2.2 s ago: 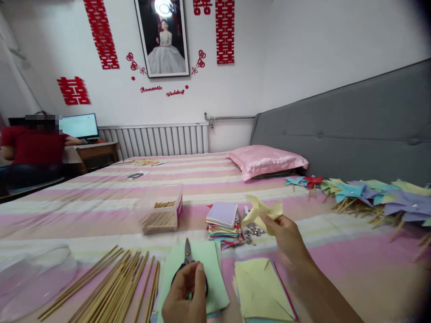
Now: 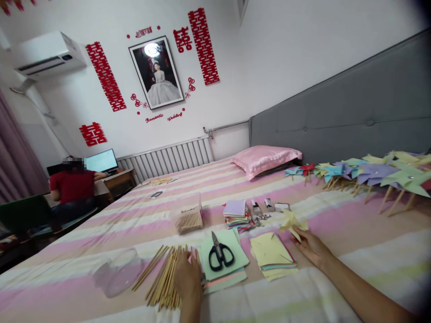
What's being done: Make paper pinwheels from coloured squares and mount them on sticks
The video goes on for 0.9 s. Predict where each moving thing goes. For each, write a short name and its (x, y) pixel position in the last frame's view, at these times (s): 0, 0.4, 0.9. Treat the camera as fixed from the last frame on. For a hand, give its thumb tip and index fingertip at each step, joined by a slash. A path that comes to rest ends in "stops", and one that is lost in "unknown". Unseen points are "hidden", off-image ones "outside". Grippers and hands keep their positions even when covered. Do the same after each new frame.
left hand: (196, 252)/(192, 255) (197, 258)/(194, 266) unknown

